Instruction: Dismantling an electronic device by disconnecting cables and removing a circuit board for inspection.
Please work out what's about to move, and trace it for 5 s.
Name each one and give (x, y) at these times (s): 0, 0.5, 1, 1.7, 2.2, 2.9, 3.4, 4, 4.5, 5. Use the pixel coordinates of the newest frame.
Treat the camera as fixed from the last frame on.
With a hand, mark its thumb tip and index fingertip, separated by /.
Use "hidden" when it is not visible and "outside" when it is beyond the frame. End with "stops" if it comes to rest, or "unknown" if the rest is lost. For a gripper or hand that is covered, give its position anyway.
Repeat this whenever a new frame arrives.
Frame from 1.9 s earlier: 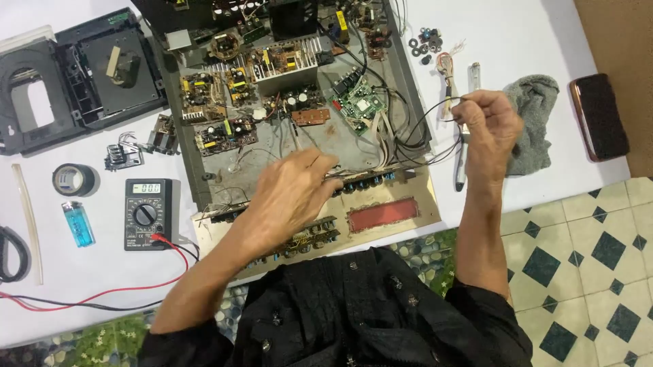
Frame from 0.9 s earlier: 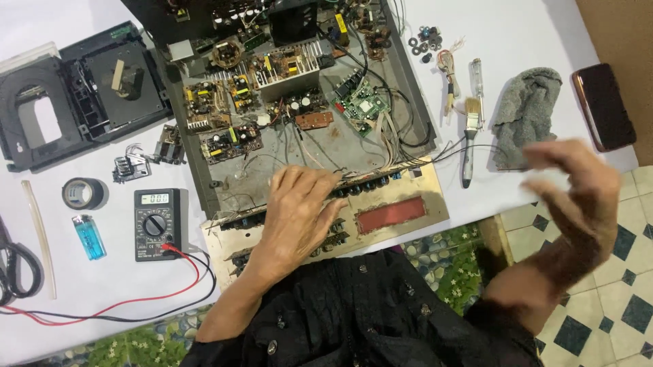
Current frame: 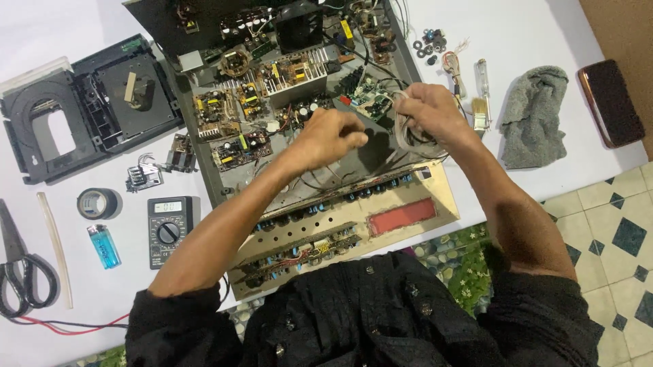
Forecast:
green circuit board: (367, 97) (367, 92) (363, 90) (366, 86) (369, 83) (374, 82) (374, 87) (374, 87) (372, 89) (382, 83)
beige ribbon cable: (399, 138) (379, 139) (377, 140) (380, 117) (388, 128) (381, 139) (382, 146) (373, 111) (377, 124) (382, 139)
grey ribbon cable: (413, 145) (394, 146) (394, 126) (410, 141) (439, 156) (421, 155) stops
left hand: (361, 138)/(361, 136) (366, 106)/(352, 106) (354, 108)/(346, 99) (360, 108)/(345, 88) (366, 101)/(352, 81) (368, 107)/(350, 82) (365, 111)/(355, 96) (368, 110)/(358, 99) (363, 111)/(358, 113) (388, 119)/(371, 100)
right hand: (400, 102)/(399, 108) (386, 129)/(386, 126) (382, 139)/(383, 128) (399, 115)/(393, 107) (404, 100)/(397, 91) (387, 125)/(382, 102) (376, 119)/(390, 110) (376, 123)/(382, 121) (371, 138)/(370, 135) (393, 103)/(386, 102)

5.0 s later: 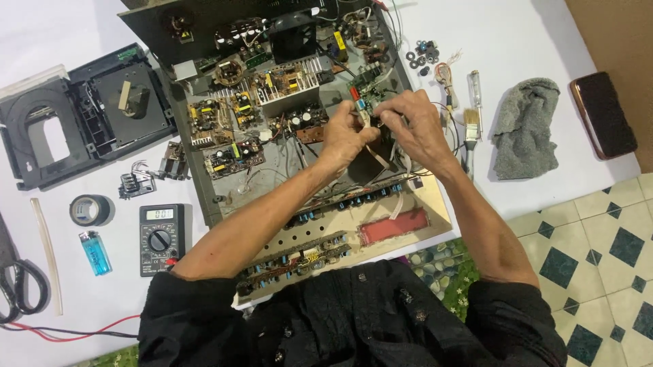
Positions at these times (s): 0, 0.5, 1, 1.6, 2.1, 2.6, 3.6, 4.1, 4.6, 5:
green circuit board: (371, 94) (377, 97) (372, 98) (371, 101) (366, 101) (363, 101) (358, 106) (352, 108) (356, 114) (356, 114)
beige ribbon cable: (371, 149) (392, 148) (392, 155) (391, 156) (389, 158) (390, 161) hidden hidden (347, 160) (342, 164)
grey ribbon cable: (401, 173) (401, 173) (401, 173) (401, 173) (401, 173) (401, 169) (400, 160) (390, 173) (387, 150) (391, 153)
left hand: (379, 129)/(363, 109) (381, 138)/(373, 118) (367, 102)/(366, 115) (372, 106)/(355, 104) (364, 106)/(354, 106) (354, 106)/(354, 113) (345, 104)/(343, 109) (348, 133)/(343, 97) (338, 156)/(356, 145) (324, 167)/(341, 159)
right hand: (383, 114)/(376, 112) (380, 111)/(379, 112) (380, 115)/(379, 115) (378, 115)/(379, 120) (376, 127)/(374, 119) (381, 122)/(373, 111) (373, 111)/(366, 102) (369, 119)/(354, 107) (381, 122)/(387, 120) (386, 130)/(391, 122)

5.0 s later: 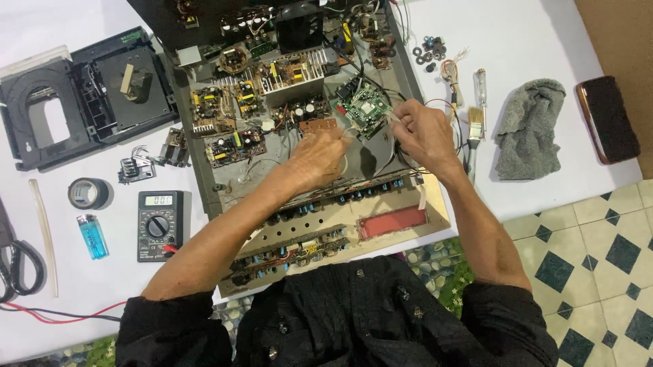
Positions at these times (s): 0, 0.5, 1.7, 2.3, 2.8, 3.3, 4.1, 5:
green circuit board: (364, 108) (364, 108) (359, 107) (371, 99) (361, 88) (363, 88) (369, 85) (360, 92)
beige ribbon cable: (345, 159) (333, 125) (383, 157) (379, 145) (411, 126) (400, 142) (407, 159) (385, 108)
grey ribbon cable: (396, 148) (387, 143) (398, 162) (396, 151) (394, 139) (387, 147) (372, 166) (370, 169)
left hand: (326, 161)/(343, 154) (313, 147)/(318, 146) (343, 146)/(341, 143) (355, 95)/(363, 81) (364, 83)/(354, 93) (372, 97)/(358, 82) (372, 91)/(370, 81) (364, 93)/(369, 93)
right hand: (391, 126)/(395, 119) (382, 145)/(383, 128) (368, 124)/(382, 116) (397, 93)/(389, 95) (401, 95)/(397, 95) (417, 89)/(389, 93) (376, 102)/(374, 114) (397, 92)/(397, 98)

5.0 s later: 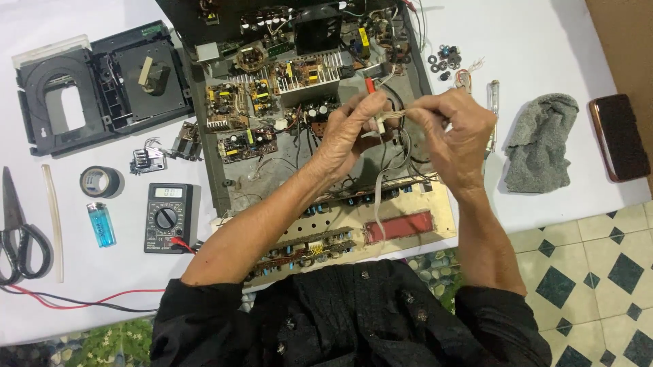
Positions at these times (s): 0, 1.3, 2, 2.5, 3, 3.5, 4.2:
green circuit board: (375, 97) (364, 92) (369, 102) (384, 110) (374, 110) (363, 109) (367, 114)
beige ribbon cable: (400, 114) (400, 119) (408, 112) (403, 120) (390, 122) (374, 124) (381, 137)
left hand: (379, 98)/(383, 98) (356, 78)/(377, 75) (388, 69)/(357, 100) (388, 103)/(358, 94) (367, 121)/(351, 105) (342, 153)/(352, 137) (339, 195)/(347, 183)
right hand: (413, 99)/(412, 105) (401, 133)/(401, 107) (416, 122)/(406, 115) (412, 128)/(404, 122) (401, 129)/(389, 124) (381, 131)/(372, 122) (387, 149)/(386, 131)

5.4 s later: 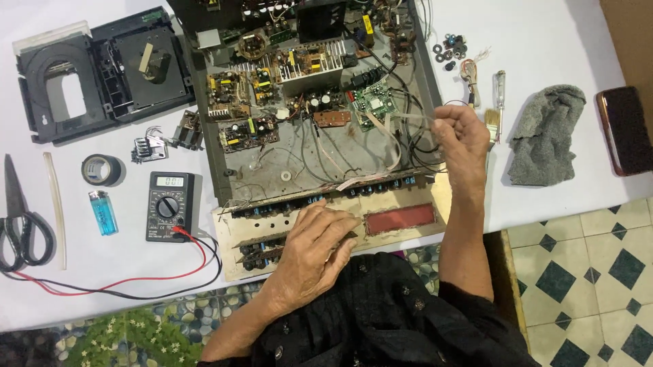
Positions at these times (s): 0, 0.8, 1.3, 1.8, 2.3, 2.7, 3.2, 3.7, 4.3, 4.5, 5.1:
green circuit board: (371, 103) (371, 103) (371, 103) (371, 103) (371, 103) (375, 89) (374, 62) (373, 64) (362, 55) (357, 53) (355, 59)
beige ribbon cable: (386, 134) (386, 134) (377, 137) (381, 136) (381, 136) (381, 136) (381, 136) (384, 108) (375, 106) (373, 103) (368, 114)
grey ribbon cable: (413, 117) (410, 134) (388, 135) (394, 136) (394, 136) (394, 136) (394, 136) (399, 110) (388, 108) (385, 102) (388, 112)
short white connector cable: hidden hidden hidden hidden hidden (393, 57) (389, 49) (385, 41) (377, 27) stops
left hand: (355, 240)/(358, 221) (352, 222)/(359, 206) (368, 222)/(370, 204) (368, 222)/(369, 204) (364, 218)/(364, 203) (358, 216)/(357, 195) (356, 100)/(355, 69) (355, 36)/(361, 33) (337, 35)/(341, 30) (330, 31)/(332, 24) (318, 29)/(327, 35)
right hand: (436, 120)/(435, 113) (425, 132)/(418, 119) (390, 150)/(384, 147) (403, 70)/(395, 62) (381, 83)/(388, 84) (391, 70)/(391, 74) (398, 49)/(400, 45) (392, 40)/(395, 38) (421, 53)/(420, 40) (420, 58)/(417, 42) (405, 57)/(398, 46)

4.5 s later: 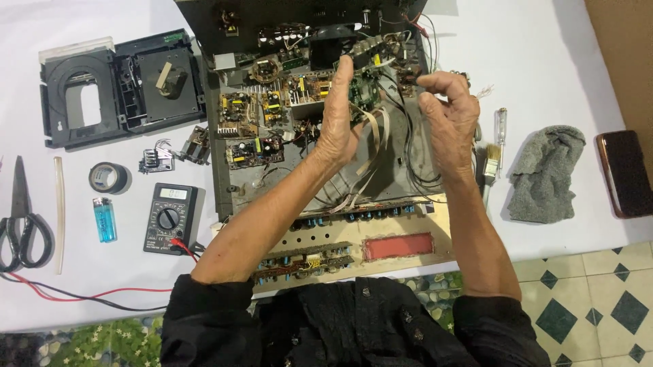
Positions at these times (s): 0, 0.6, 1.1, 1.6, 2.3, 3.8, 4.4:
green circuit board: (362, 90) (360, 95) (366, 98) (368, 96) (364, 96) (361, 98) (339, 113)
beige ribbon cable: (374, 136) (368, 146) (373, 149) (375, 149) (381, 141) (382, 145) (356, 163)
grey ribbon cable: (386, 136) (388, 146) (391, 148) (391, 151) (390, 146) (389, 150) (375, 163)
short white connector cable: (384, 62) (384, 62) hidden hidden (379, 76) (394, 84) (422, 120)
left hand: (339, 67)/(342, 57) (328, 64)/(336, 67) (336, 74)/(342, 71) (340, 74)/(344, 74) (339, 78)/(345, 74) (341, 86)/(347, 69) (305, 104)/(312, 93)
right hand: (423, 95)/(421, 81) (408, 93)/(402, 84) (386, 76)/(389, 69) (388, 73)/(384, 80) (385, 79)/(384, 83) (401, 76)/(404, 86) (429, 110)/(430, 118)

